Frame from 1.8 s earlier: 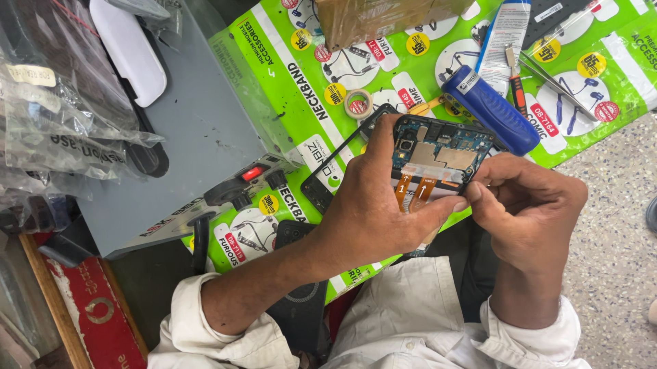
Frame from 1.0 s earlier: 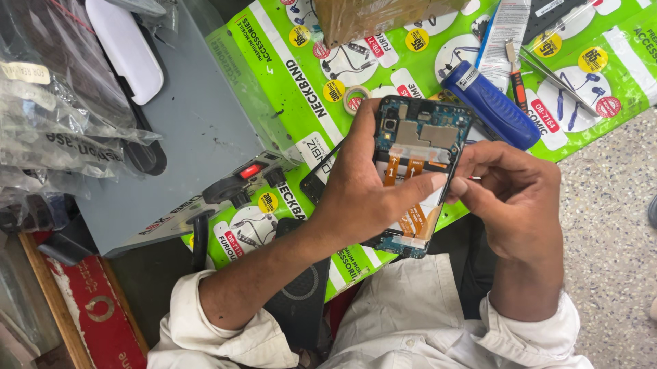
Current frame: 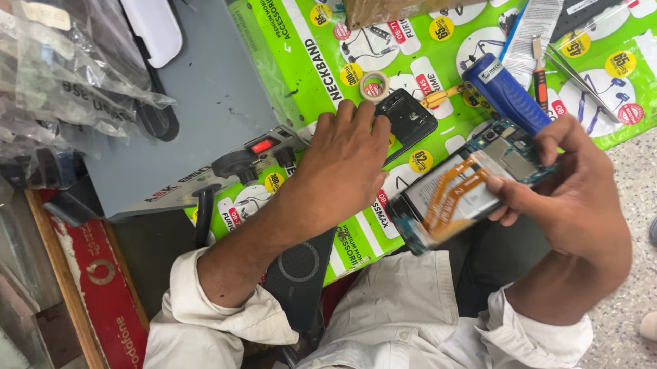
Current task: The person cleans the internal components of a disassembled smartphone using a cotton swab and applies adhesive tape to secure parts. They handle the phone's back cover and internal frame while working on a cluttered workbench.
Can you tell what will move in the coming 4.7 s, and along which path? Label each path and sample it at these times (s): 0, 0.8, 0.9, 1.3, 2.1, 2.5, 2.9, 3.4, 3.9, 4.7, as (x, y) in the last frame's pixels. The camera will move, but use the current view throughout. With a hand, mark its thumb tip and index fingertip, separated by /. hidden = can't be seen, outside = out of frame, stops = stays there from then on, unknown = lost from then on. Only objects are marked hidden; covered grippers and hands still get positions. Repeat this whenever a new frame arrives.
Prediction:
opened smartphone with orange flex cables: (467, 187) (408, 183) (415, 198) stops
small roll of white tape: (374, 86) (369, 80) (367, 71) (470, 138) (465, 142) (414, 140) (419, 154) (416, 155) (431, 166) (421, 165)
strip of white tape: hidden hidden hidden hidden hidden (469, 146) (480, 154) (493, 166) (507, 170) (489, 171)
black phone inner frame: (390, 135) (359, 130) stops
left hand: (380, 178)/(375, 141) (360, 109)/(370, 85) (360, 105)/(368, 73) (448, 157)/(450, 145) (454, 174)/(448, 150) (445, 153)/(420, 131) (448, 162)/(442, 149) (450, 161)/(444, 151) (469, 179)/(464, 157) (452, 179)/(443, 159)
right hand: (497, 183)/(545, 164) (425, 218)/(462, 184) (429, 214)/(459, 183) (501, 160)/(519, 113) (487, 140)/(494, 134) (492, 144)/(499, 144) (508, 146)/(511, 156) (535, 179)/(545, 173) (556, 169)/(566, 165) (520, 161)/(527, 166)

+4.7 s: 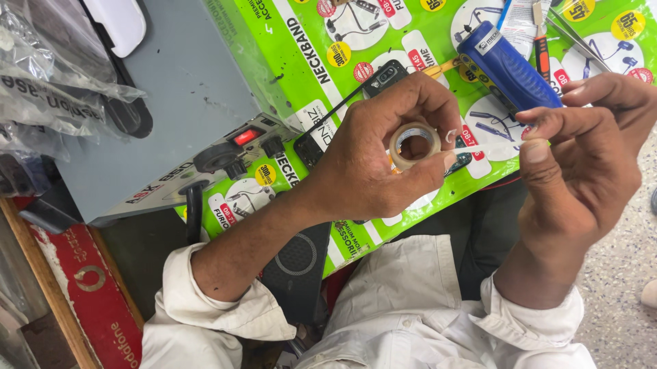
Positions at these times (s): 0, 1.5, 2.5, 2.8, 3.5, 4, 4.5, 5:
opened smartphone with orange flex cables: (413, 167) (413, 167) (417, 163) (423, 165) (425, 122) (427, 145) (415, 139) (411, 136)
small roll of white tape: (415, 146) hidden (346, 75) stops
strip of white tape: (488, 148) (554, 100) (625, 46) (624, 54) (626, 91) (590, 118) (514, 148) (507, 142)
black phone inner frame: (347, 115) (388, 117) (352, 111) stops
left hand: (449, 159)/(439, 138) (379, 95)/(389, 56) (419, 200)/(418, 124) (419, 201)/(414, 118) (447, 127)/(423, 80) (432, 152)/(418, 111) (433, 135)/(395, 77) (434, 140)/(399, 82)
right hand: (521, 135)/(528, 140) (602, 135)/(598, 128) (649, 126)/(640, 108) (641, 125)/(640, 110) (642, 128)/(649, 130) (598, 149)/(614, 138) (518, 180)/(519, 172) (506, 147)/(508, 143)

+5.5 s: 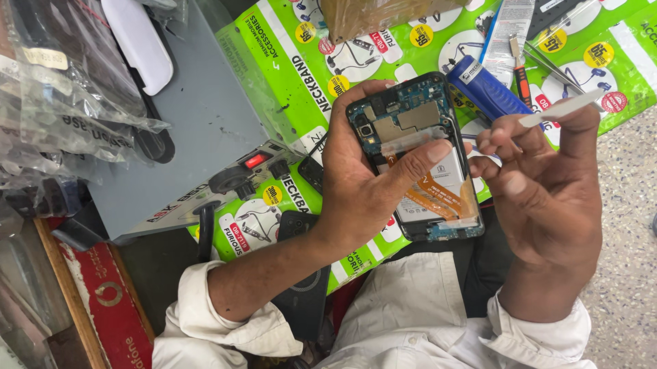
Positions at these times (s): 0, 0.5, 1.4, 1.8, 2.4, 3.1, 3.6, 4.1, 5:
opened smartphone with orange flex cables: (416, 159) (416, 164) (397, 156) (389, 149) (387, 151) (388, 184) (371, 175) (382, 191) (384, 192)
strip of white tape: (562, 108) (558, 83) (514, 96) (476, 158) (448, 180) (458, 234) (464, 265) (456, 244) (459, 231)
left hand: (435, 152)/(393, 98) (446, 165)/(380, 74) (443, 155)/(371, 65) (433, 144)/(362, 73) (434, 150)/(357, 81) (446, 205)/(346, 122) (432, 196)/(326, 110) (443, 211)/(339, 132) (438, 211)/(345, 140)
right hand: (510, 183)/(561, 108) (464, 188)/(549, 102) (444, 175)/(510, 108) (490, 175)/(474, 170) (438, 180)/(452, 181) (460, 220)/(484, 198) (461, 246)/(467, 240) (443, 224)/(456, 226) (458, 211)/(469, 208)

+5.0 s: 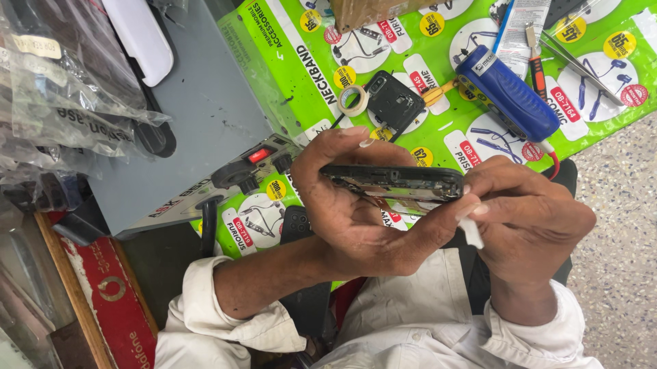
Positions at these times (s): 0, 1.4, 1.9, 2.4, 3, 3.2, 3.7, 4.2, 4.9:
opened smartphone with orange flex cables: (394, 189) (400, 182) (400, 179) (417, 177) (418, 161) (418, 160) (417, 162) (419, 160) (426, 158)
strip of white tape: (470, 230) (465, 245) (474, 231) (481, 221) (461, 196) (471, 204) (459, 197) (472, 192) (471, 176)
left hand: (451, 209)/(355, 134) (456, 203)/(362, 129) (457, 201)/(366, 127) (468, 201)/(392, 116) (463, 166)/(415, 94) (458, 169)/(413, 91) (461, 169)/(413, 91) (461, 169)/(411, 90) (465, 170)/(412, 85)
right hand: (470, 208)/(482, 206) (454, 204)/(472, 189) (468, 198)/(479, 200) (466, 208)/(501, 186) (467, 197)/(467, 183) (470, 204)/(469, 192) (463, 201)/(463, 190) (459, 200)/(474, 184) (462, 191)/(527, 145)

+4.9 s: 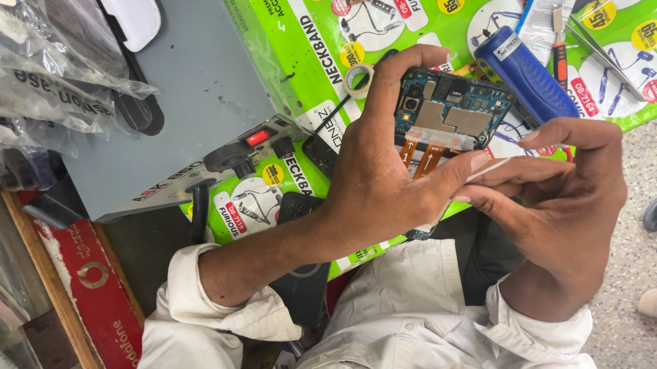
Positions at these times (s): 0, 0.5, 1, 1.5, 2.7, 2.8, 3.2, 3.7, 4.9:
opened smartphone with orange flex cables: (439, 149) (454, 156) (473, 168) (478, 174) (480, 168) (473, 161) (471, 160) (456, 159) (446, 173)
strip of white tape: (487, 170) (512, 212) (513, 222) (513, 214) (498, 202) (490, 198) (494, 184) (482, 173) (478, 179)
left hand: (485, 165)/(434, 67) (481, 179)/(436, 74) (485, 193)/(448, 96) (491, 200)/(459, 111) (487, 195)/(470, 101) (485, 186)/(464, 87) (471, 171)/(456, 74) (457, 161)/(424, 58) (455, 158)/(443, 72)
right hand: (472, 185)/(546, 139) (491, 183)/(556, 166) (503, 188)/(539, 173) (502, 198)/(526, 180) (510, 192)/(517, 194) (514, 182)/(510, 193) (516, 160)/(506, 171) (486, 163)/(493, 167) (498, 193)/(489, 190)

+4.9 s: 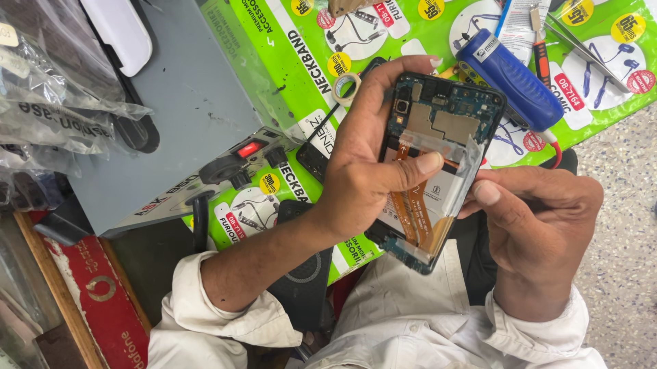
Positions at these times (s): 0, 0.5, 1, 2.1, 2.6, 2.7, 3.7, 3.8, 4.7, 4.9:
opened smartphone with orange flex cables: (433, 172) (447, 166) (450, 166) (448, 157) (433, 156) (431, 156) (431, 172) (429, 168) (429, 168) (414, 158)
strip of white tape: (464, 176) (478, 179) hidden hidden (466, 160) (465, 161) (466, 174) (464, 171) (459, 177) (452, 158)
left hand: (438, 158)/(421, 76) (453, 174)/(431, 93) (452, 173)/(434, 90) (455, 165)/(425, 82) (445, 154)/(404, 69) (441, 153)/(400, 68) (436, 157)/(422, 73) (433, 154)/(417, 70) (435, 161)/(420, 68) (426, 142)/(401, 54)
right hand: (487, 190)/(479, 187) (494, 162)/(483, 192) (468, 162)/(484, 188) (486, 166)/(490, 168) (468, 166)/(479, 159) (464, 169)/(478, 156) (481, 193)/(478, 182) (474, 195)/(475, 179) (476, 182)/(467, 184) (456, 176)/(454, 153)

